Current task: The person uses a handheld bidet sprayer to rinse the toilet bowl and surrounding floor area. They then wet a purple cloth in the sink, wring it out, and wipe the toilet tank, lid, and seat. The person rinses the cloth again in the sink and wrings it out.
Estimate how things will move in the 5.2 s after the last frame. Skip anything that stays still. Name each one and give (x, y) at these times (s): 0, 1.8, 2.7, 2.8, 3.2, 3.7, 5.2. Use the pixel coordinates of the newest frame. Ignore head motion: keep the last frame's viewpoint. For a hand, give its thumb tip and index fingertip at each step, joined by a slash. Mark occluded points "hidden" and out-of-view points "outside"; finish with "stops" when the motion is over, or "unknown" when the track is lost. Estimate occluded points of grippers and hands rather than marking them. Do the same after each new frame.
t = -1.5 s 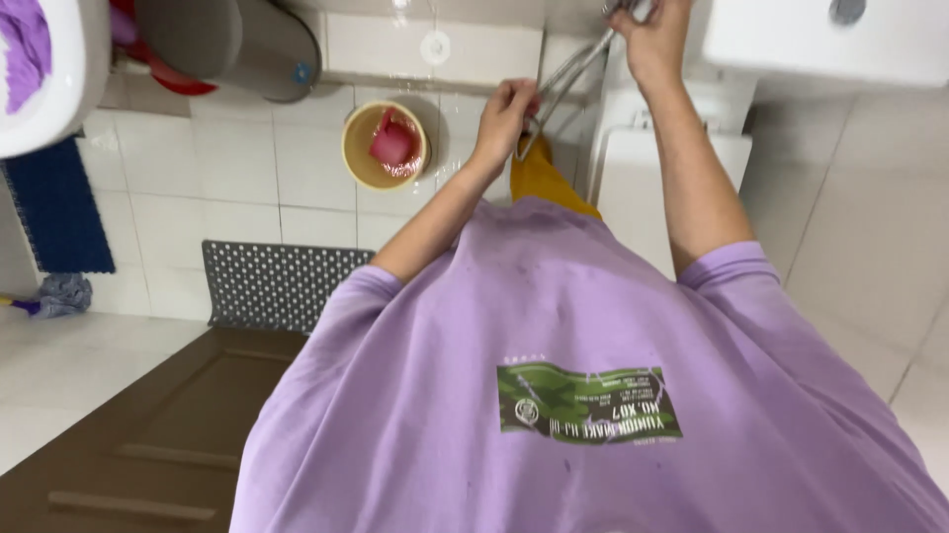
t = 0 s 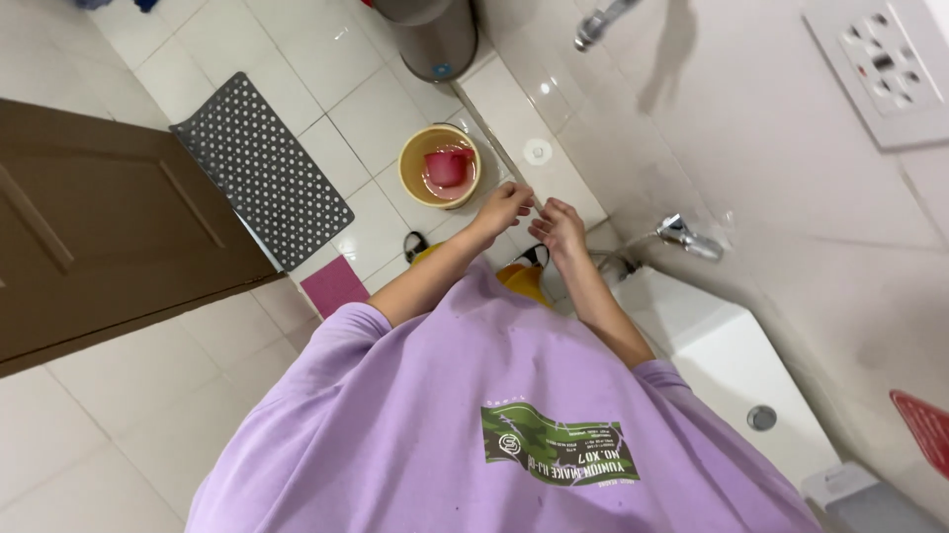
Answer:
left hand: (529, 189)/(530, 194) outside outside outside outside outside outside
right hand: (551, 206)/(553, 198) outside outside outside outside outside outside

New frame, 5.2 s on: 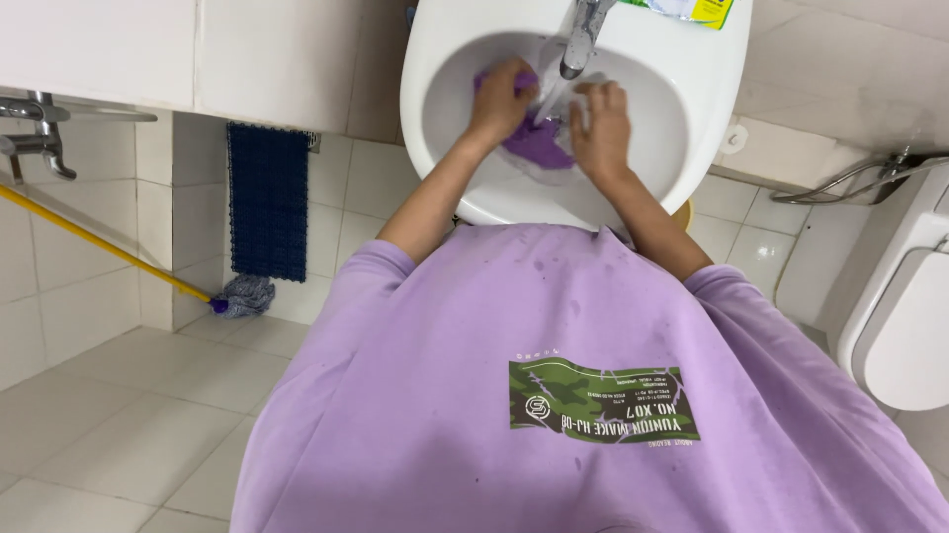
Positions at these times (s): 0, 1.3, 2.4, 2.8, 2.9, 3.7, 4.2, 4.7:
purple cloth: (534, 130) (542, 120) (535, 121) (548, 122) (542, 123) (557, 136) (530, 117) (555, 133)
left hand: (535, 89)/(529, 77) (543, 124)/(542, 88) (536, 95)/(551, 108) (549, 79)/(540, 75) (541, 107)/(519, 58) (559, 152)/(552, 131) (551, 130)/(528, 107) (550, 113)/(552, 105)
right hand: (569, 109)/(579, 89) (565, 131)/(575, 91) (509, 112)/(531, 129) (596, 68)/(587, 79) (584, 81)/(586, 84) (599, 115)/(603, 112) (576, 28)/(593, 34) (587, 116)/(565, 110)

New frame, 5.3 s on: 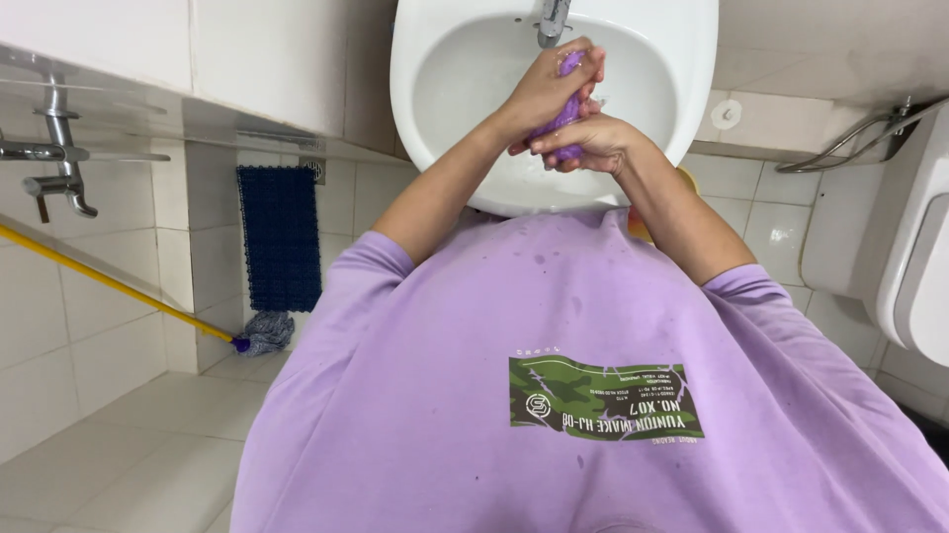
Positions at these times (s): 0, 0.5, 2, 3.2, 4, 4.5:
purple cloth: (568, 107) (523, 79) outside outside hidden hidden
left hand: (598, 48)/(593, 76) (528, 33)/(526, 79) (908, 346)/(924, 333) outside unknown
right hand: (539, 134)/(527, 133) (510, 123)/(519, 125) outside outside unknown

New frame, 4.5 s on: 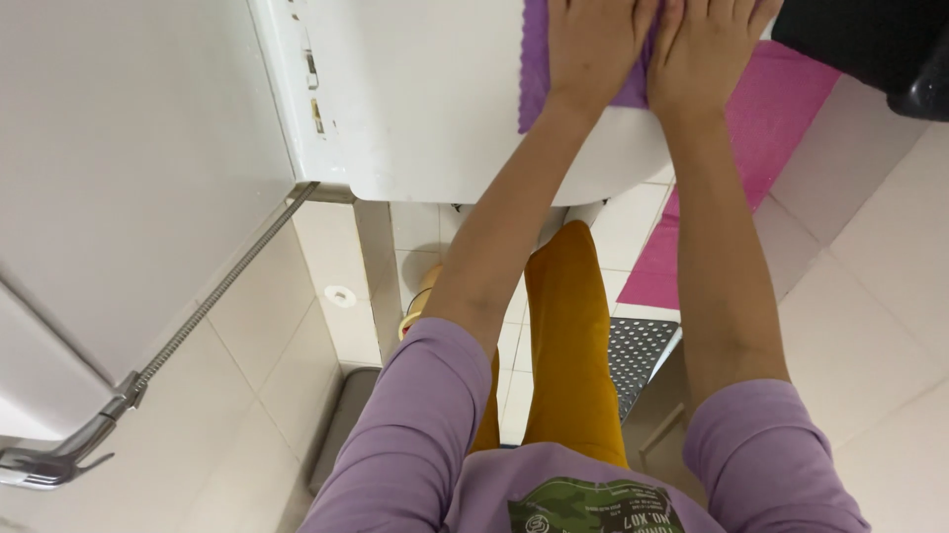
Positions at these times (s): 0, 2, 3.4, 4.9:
purple cloth: hidden (396, 48) (620, 66) hidden

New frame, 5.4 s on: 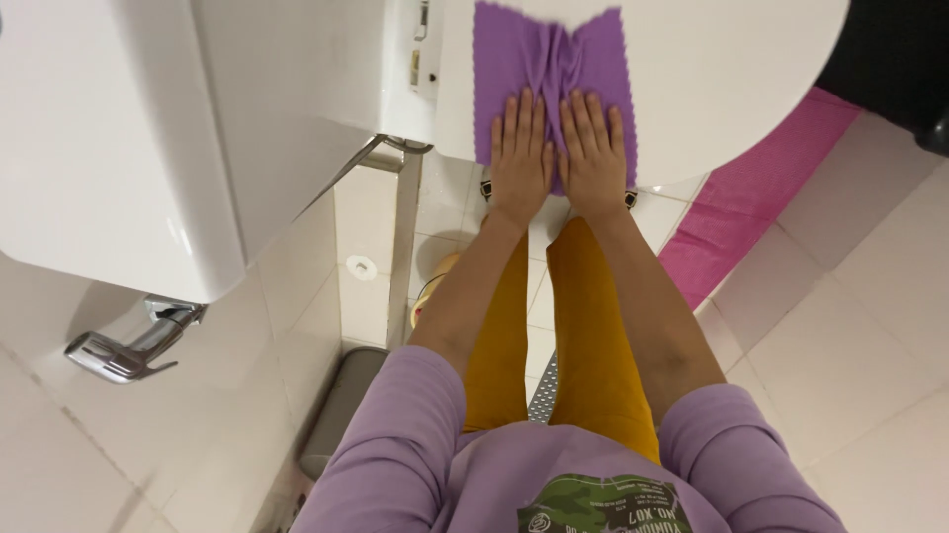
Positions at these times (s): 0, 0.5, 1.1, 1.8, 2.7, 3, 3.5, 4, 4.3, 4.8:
purple cloth: (552, 86) (658, 150) (210, 349) outside (338, 3) outside (386, 162) (709, 136) (708, 140) (732, 204)
white toilet lid: (638, 59) (638, 59) (638, 59) (638, 59) (638, 59) (638, 59) (638, 59) (638, 59) (657, 33) (710, 47)
left hand: (549, 139)/(537, 96) (637, 193)/(661, 150) (90, 378)/(29, 364) outside outside outside (466, 116)/(428, 88) (723, 155)/(693, 103) (696, 177)/(664, 138) (753, 260)/(734, 205)
right hand: (564, 139)/(571, 96) (706, 175)/(700, 167) (261, 315)/(246, 231) outside (327, 10)/outside (285, 32)/outside (428, 140)/(424, 112) (784, 118)/(806, 124) (785, 115)/(788, 116) (824, 179)/(801, 177)

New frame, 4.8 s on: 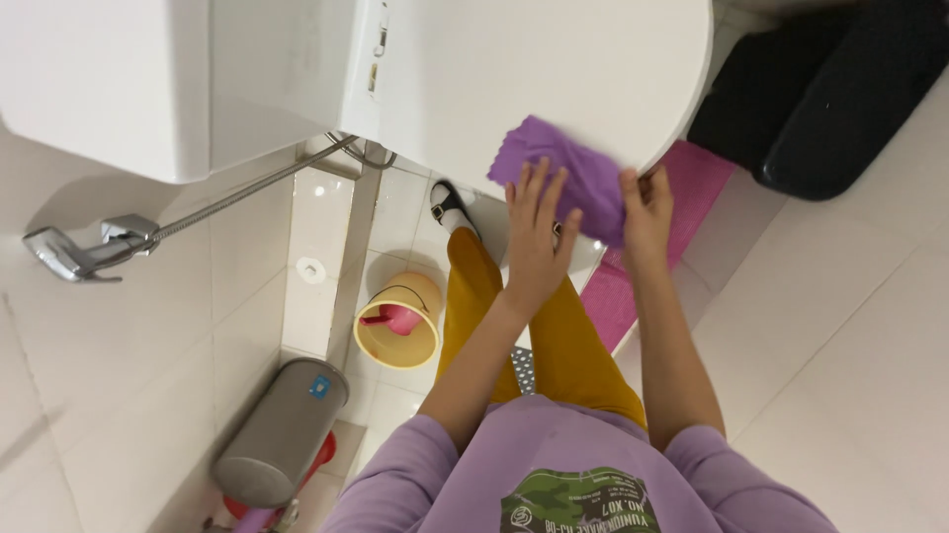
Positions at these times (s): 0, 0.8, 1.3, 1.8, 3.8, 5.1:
purple cloth: (568, 178) (446, 213) (417, 96) (503, 157) (516, 26) (621, 157)
white toilet lid: (546, 71) (230, 141) (257, 93) stops
left hand: (574, 209)/(557, 166) (312, 124)/(256, 98) (407, 144)/(402, 106) (440, 146)/(418, 110) (398, 114)/(382, 97) (487, 154)/(447, 119)
right hand: (628, 166)/(621, 171) (432, 229)/(440, 211) (403, 137)/(416, 93) (502, 175)/(516, 146) (497, 19)/(498, 25) (624, 135)/(626, 136)

